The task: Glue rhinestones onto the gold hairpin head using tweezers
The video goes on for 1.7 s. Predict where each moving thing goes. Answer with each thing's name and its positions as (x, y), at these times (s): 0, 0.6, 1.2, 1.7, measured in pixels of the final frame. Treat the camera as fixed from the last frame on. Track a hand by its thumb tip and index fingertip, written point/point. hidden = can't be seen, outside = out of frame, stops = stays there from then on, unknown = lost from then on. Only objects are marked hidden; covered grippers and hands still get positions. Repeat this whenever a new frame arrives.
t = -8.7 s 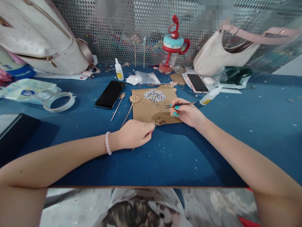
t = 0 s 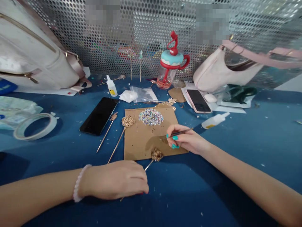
metal tweezers: (176, 134) (174, 119) (178, 109) (173, 115)
gold hairpin with ornate flower head: (149, 165) (146, 154) (149, 151) (147, 151)
left hand: (143, 191)/(146, 194) (143, 176)/(146, 178) (139, 161)/(146, 162) (136, 155)/(146, 154)
right hand: (172, 138)/(170, 138) (164, 122)/(166, 120) (169, 110)/(172, 110) (166, 118)/(167, 118)

